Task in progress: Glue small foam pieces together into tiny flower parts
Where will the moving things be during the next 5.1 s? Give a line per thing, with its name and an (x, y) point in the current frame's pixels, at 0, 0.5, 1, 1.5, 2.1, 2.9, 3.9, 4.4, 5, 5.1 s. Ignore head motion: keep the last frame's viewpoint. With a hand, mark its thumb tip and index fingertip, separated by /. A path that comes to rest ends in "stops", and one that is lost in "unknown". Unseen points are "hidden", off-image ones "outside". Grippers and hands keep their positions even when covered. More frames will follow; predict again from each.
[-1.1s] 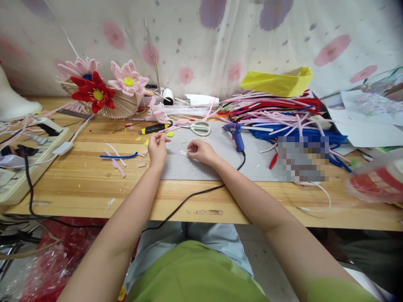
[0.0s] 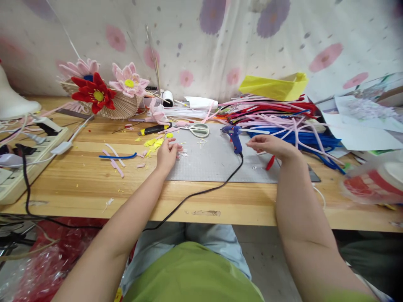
blue hot glue gun: (233, 135) (237, 127) (199, 133) (201, 131) (209, 142) (204, 145) (219, 136) (233, 131) (234, 134) (234, 134)
thin white foam strip: (176, 146) (179, 147) (185, 147) (185, 145) (182, 145) (183, 145) (184, 145) (161, 135) (152, 133) (151, 133)
left hand: (177, 143)/(176, 140) (181, 146)/(177, 135) (186, 149)/(180, 132) (187, 147)/(186, 144) (182, 148)/(183, 149) (182, 149)/(183, 149) (183, 149)/(184, 149) (160, 137)/(160, 137) (152, 135)/(151, 135) (151, 134)/(151, 134)
right hand: (244, 143)/(246, 146) (226, 130)/(227, 132) (185, 144)/(192, 138) (186, 140)/(193, 137) (204, 147)/(207, 150) (199, 152)/(199, 150) (211, 141)/(213, 144) (226, 135)/(231, 136) (187, 145)/(186, 147) (176, 144)/(174, 145)

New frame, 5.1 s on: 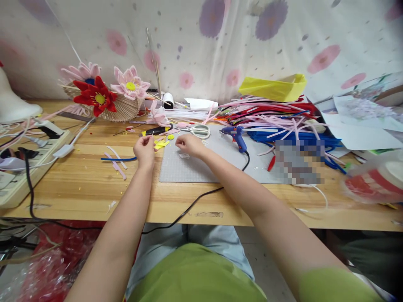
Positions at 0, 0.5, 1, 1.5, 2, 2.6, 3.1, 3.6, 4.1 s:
small yellow foam piece: hidden (169, 141) (192, 148) (196, 148) (191, 148) stops
thin white foam strip: (153, 135) (151, 134) (173, 141) (179, 144) (188, 148) stops
left hand: (152, 136)/(152, 136) (150, 135)/(149, 136) (174, 142)/(174, 143) (180, 145)/(179, 146) (190, 149)/(188, 149) stops
right hand: (178, 145)/(176, 147) (170, 140)/(167, 141) (192, 149)/(193, 147) (194, 148)/(196, 150) (192, 148)/(191, 150) stops

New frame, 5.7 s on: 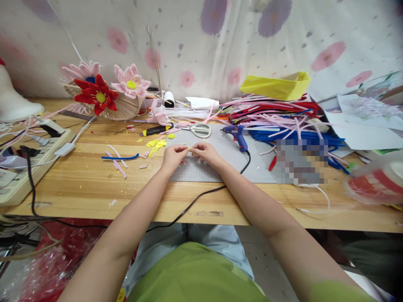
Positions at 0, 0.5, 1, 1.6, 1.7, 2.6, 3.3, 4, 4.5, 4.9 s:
right hand: (189, 149)/(191, 152) (189, 148)/(192, 152) (190, 149)/(192, 153) (189, 149)/(192, 153) (189, 149)/(192, 153) (189, 149)/(192, 153) (191, 147)/(193, 149) (192, 146)/(194, 148) (191, 144)/(192, 142) (190, 146)/(193, 142)

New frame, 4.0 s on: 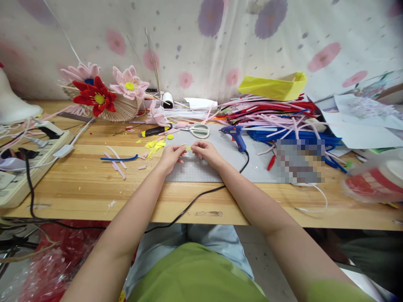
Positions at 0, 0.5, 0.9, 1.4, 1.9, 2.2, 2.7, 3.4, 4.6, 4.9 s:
right hand: (191, 147)/(193, 149) (189, 144)/(191, 143) (188, 146)/(192, 143) (189, 148)/(191, 143) (188, 148)/(191, 143) (185, 151)/(189, 141) (188, 148)/(193, 141) stops

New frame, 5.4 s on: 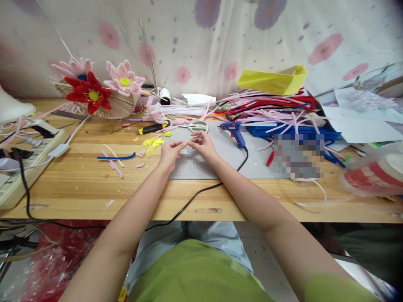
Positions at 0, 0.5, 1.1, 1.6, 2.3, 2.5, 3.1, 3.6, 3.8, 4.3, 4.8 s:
white-handled scissors: (193, 126) (193, 126) (193, 126) (191, 126) (197, 127) (198, 131) (190, 144) (186, 144) (185, 144) (191, 131) (196, 125)
small yellow foam piece: (188, 142) (188, 144) (182, 142) (167, 135) stops
left hand: (189, 142)/(185, 144) (190, 143)/(184, 143) (181, 141)/(179, 142) (168, 135)/(164, 139) (166, 137)/(163, 138) (164, 137)/(162, 138) (164, 137)/(163, 139) (164, 138)/(162, 139) (165, 137)/(162, 139) (167, 137)/(164, 139) (169, 136)/(165, 140)
right hand: (187, 142)/(193, 136) (184, 147)/(189, 138) (190, 143)/(193, 136) (201, 128)/(197, 125) (204, 132)/(204, 134) (197, 135)/(197, 134) (190, 148)/(195, 142) (184, 149)/(192, 142) (183, 148)/(191, 143) (190, 136)/(198, 133) (202, 129)/(201, 124)

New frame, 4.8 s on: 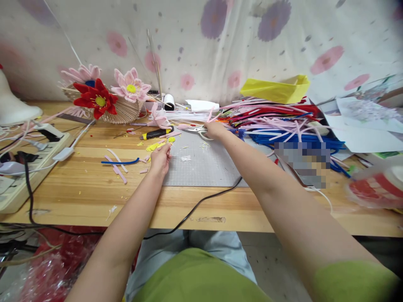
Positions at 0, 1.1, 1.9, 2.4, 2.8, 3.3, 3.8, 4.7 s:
blue hot glue gun: (238, 133) (241, 139) (227, 135) (204, 146) (203, 147) (203, 148) (203, 150) (237, 132)
small yellow foam piece: (171, 141) (179, 148) stops
left hand: (173, 142)/(169, 145) (180, 146)/(179, 147) (181, 147)/(178, 148) (181, 148)/(179, 150) (181, 148)/(179, 151) (181, 149)/(179, 151) (181, 148)/(178, 151) (182, 145)/(177, 149)
right hand: (206, 135)/(205, 129) (237, 143)/(242, 143) (218, 141)/(221, 138) (200, 151)/(202, 151) (198, 153)/(199, 150) (198, 153)/(200, 151) (199, 155)/(201, 154) (229, 134)/(234, 135)

